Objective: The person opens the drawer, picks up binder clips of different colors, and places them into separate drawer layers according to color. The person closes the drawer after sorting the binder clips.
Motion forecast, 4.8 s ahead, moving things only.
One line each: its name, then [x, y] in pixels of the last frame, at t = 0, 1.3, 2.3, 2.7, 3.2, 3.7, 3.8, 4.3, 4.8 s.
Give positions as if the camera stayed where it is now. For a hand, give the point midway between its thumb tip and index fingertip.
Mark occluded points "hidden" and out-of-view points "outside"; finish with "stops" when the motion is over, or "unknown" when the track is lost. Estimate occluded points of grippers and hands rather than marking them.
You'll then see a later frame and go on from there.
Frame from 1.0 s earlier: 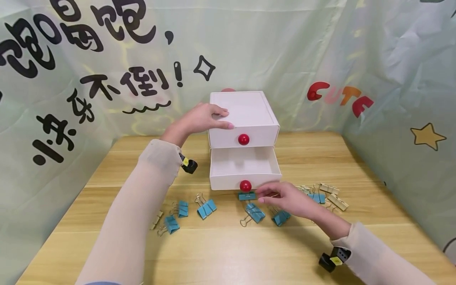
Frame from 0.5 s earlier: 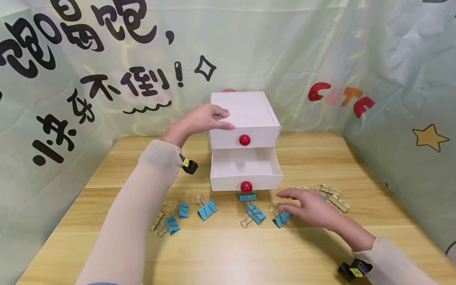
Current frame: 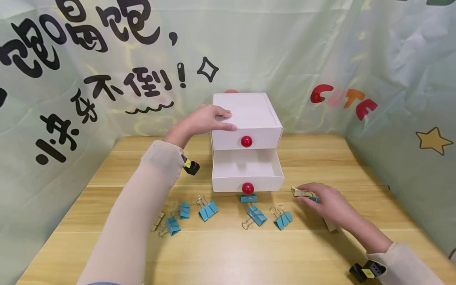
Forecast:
yellow binder clip: [301, 192] [296, 187] [290, 175] [288, 168] [288, 163] [271, 168] [268, 168] [261, 174] [261, 174]
right hand: [303, 194] [299, 188] [292, 176] [292, 170] [293, 164] [277, 170] [275, 170] [284, 164] [308, 171]

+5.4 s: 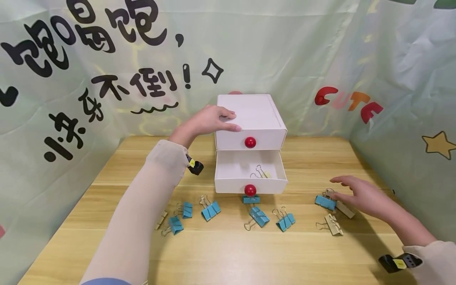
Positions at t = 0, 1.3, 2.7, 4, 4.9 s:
yellow binder clip: [336, 196] [337, 196] [324, 190] [290, 164] [265, 167]
right hand: [335, 189] [337, 198] [328, 192] [293, 165] [281, 166]

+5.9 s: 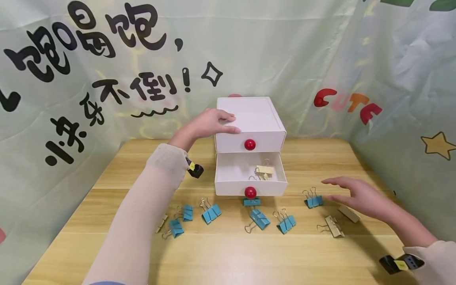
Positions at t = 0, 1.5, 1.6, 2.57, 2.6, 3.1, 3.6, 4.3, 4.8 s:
yellow binder clip: [349, 214] [341, 208] [339, 206] [304, 178] [302, 177] [283, 167] [262, 166] [255, 171] [255, 171]
right hand: [330, 191] [343, 211] [341, 207] [307, 179] [306, 179] [287, 168] [268, 166] [277, 168] [298, 177]

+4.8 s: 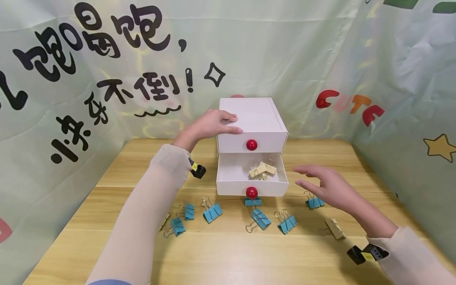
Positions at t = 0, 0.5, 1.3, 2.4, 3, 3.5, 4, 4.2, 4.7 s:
yellow binder clip: [336, 229] [336, 229] [336, 229] [323, 208] [304, 186] [287, 172] [265, 169] [257, 168] [238, 176]
right hand: [300, 178] [316, 200] [333, 228] [325, 210] [307, 188] [291, 174] [268, 171] [261, 170] [252, 167]

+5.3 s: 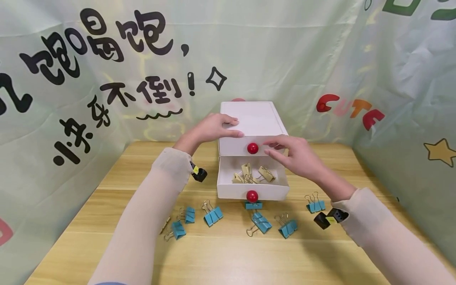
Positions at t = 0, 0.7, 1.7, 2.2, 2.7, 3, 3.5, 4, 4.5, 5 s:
left hand: [245, 128] [245, 128] [244, 130] [231, 135] [212, 150] [198, 165] [183, 188] [171, 218] [166, 228] [164, 223]
right hand: [269, 150] [276, 131] [270, 131] stops

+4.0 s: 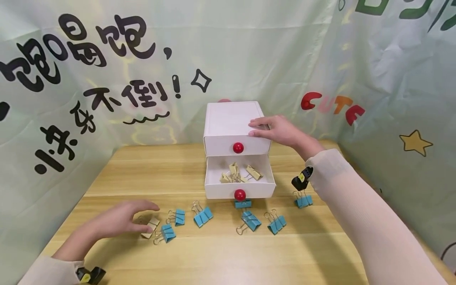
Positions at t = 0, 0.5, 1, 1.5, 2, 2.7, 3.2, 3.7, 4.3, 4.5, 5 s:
yellow binder clip: [150, 227] [150, 228] [149, 226] [155, 209] [168, 195] [194, 180] [209, 171] [220, 166] [224, 170] stops
left hand: [159, 220] [154, 231] [152, 226] [156, 211] [170, 197] [196, 182] [211, 173] [224, 167] [227, 165] [227, 167] [230, 182]

